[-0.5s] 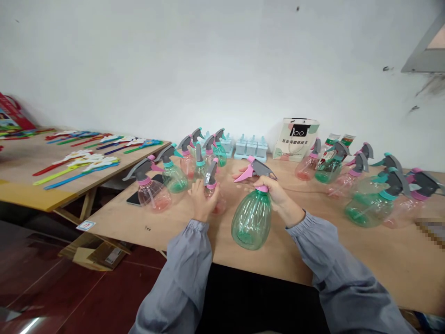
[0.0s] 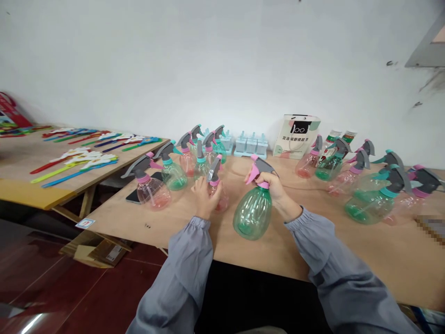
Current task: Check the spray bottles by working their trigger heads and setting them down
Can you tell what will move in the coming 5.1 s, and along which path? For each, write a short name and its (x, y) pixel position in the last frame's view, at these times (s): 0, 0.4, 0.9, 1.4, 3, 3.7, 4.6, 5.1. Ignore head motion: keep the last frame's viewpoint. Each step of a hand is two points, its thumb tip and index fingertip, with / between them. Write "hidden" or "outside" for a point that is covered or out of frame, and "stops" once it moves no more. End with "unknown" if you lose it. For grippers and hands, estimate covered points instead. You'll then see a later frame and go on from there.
green spray bottle with pink collar: (254, 205) (256, 202) (257, 199) (266, 195) (320, 176) stops
pink spray bottle with grey trigger head: (217, 189) (217, 189) (217, 190) (217, 189) (220, 188) (258, 197) (265, 202) (263, 199)
light green spray bottle with teal collar: (202, 164) (202, 164) (202, 164) (202, 164) (202, 164) (202, 164) (234, 187) (233, 186)
left hand: (219, 182)/(215, 181) (219, 182)/(215, 181) (219, 182)/(215, 181) (219, 182)/(215, 182) (224, 184)/(218, 176) (247, 200)/(235, 178) (239, 192)/(228, 176) (239, 192)/(227, 176)
right hand: (256, 179)/(251, 179) (260, 177)/(258, 176) (261, 176)/(257, 174) (266, 173)/(266, 172) unknown

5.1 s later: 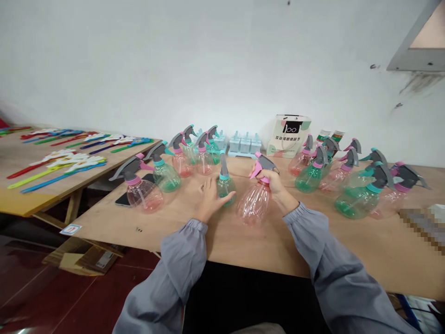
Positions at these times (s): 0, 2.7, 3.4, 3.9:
pink spray bottle with grey trigger head: (255, 198) (329, 191) stops
light green spray bottle with teal collar: (225, 186) (228, 187) (240, 196) (245, 195)
left hand: (233, 192)/(221, 176) (232, 192)/(225, 176) (226, 182)/(223, 176) unknown

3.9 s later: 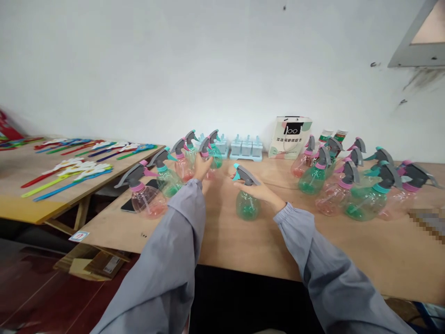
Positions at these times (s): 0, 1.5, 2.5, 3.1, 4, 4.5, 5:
light green spray bottle with teal collar: (248, 199) (255, 197) (267, 181) (281, 166) (283, 160) stops
pink spray bottle with grey trigger head: hidden (227, 194) (226, 194) (227, 194) (231, 190) (258, 194) (255, 191)
right hand: (233, 185)/(231, 173) (259, 171)/(256, 168) (268, 160)/(266, 158) (270, 170)/(289, 162) (249, 178)/(253, 161) (249, 177)/(246, 166) (246, 174)/(244, 172)

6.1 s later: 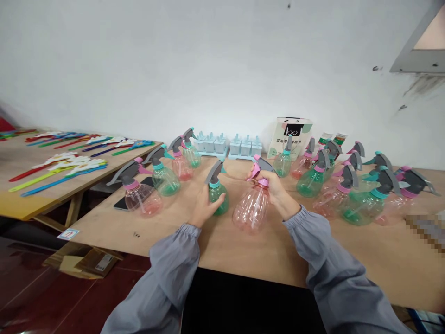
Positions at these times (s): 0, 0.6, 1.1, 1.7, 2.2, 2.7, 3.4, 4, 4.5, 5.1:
pink spray bottle with grey trigger head: (252, 203) (251, 205) (248, 203) (251, 201) (250, 199) (284, 180) (290, 175) (286, 174) stops
green spray bottle with teal collar: (218, 194) (217, 194) (217, 194) (217, 194) (216, 194) (216, 194) (217, 194) (227, 193) (236, 198) (241, 205)
pink spray bottle with grey trigger head: (141, 195) (141, 195) (141, 195) (141, 195) (141, 195) (141, 195) (141, 195) (141, 195) (175, 193) (205, 192)
left hand: (223, 193)/(216, 177) (223, 192)/(216, 178) (223, 193)/(216, 179) (224, 192)/(216, 179) (224, 193)/(216, 179) (223, 193)/(217, 178) (224, 193)/(217, 179) (237, 206)/(223, 179) unknown
right hand: (254, 177)/(252, 175) (249, 165)/(247, 176) (247, 168)/(245, 177) (249, 166)/(248, 177) (249, 167)/(248, 176) (282, 157)/(282, 161) (283, 165)/(292, 163) (221, 191)/(231, 164) (233, 182)/(227, 174) (243, 176)/(236, 169)

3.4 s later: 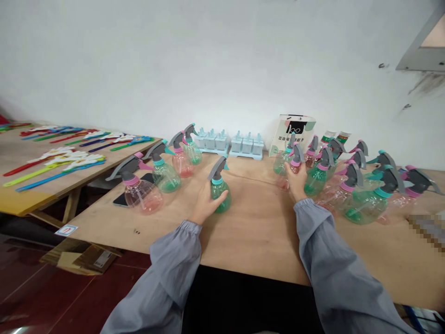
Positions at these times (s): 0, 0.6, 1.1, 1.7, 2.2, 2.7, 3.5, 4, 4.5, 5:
green spray bottle with teal collar: (220, 191) (232, 191) (241, 195) (247, 202) (242, 208) (244, 203) (244, 205) (244, 203) (243, 195) (292, 195)
pink spray bottle with grey trigger head: (141, 192) (141, 192) (175, 191) (206, 190) (207, 184) stops
left hand: (226, 190)/(218, 177) (239, 204)/(225, 177) unknown
right hand: (286, 164)/(294, 161) (224, 189)/(233, 161) (235, 180)/(230, 172) (247, 173)/(240, 166) (241, 180)/(230, 167) (245, 178)/(239, 172) (246, 179)/(241, 173) (249, 176)/(244, 170) (252, 171)/(250, 167) (298, 168)/(301, 164)

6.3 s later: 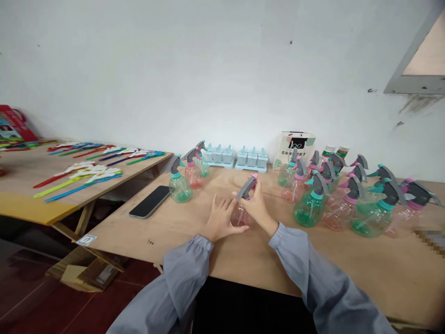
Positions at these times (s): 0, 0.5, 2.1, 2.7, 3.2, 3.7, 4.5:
pink spray bottle with grey trigger head: (241, 210) (249, 208) (245, 215) (242, 214) (244, 216) (254, 200) (265, 185)
light green spray bottle with teal collar: (179, 184) hidden (203, 196) stops
right hand: (234, 194)/(249, 174) (242, 188)/(243, 180) (246, 189)/(240, 185) (242, 192)/(236, 187) (242, 193)/(233, 189) unknown

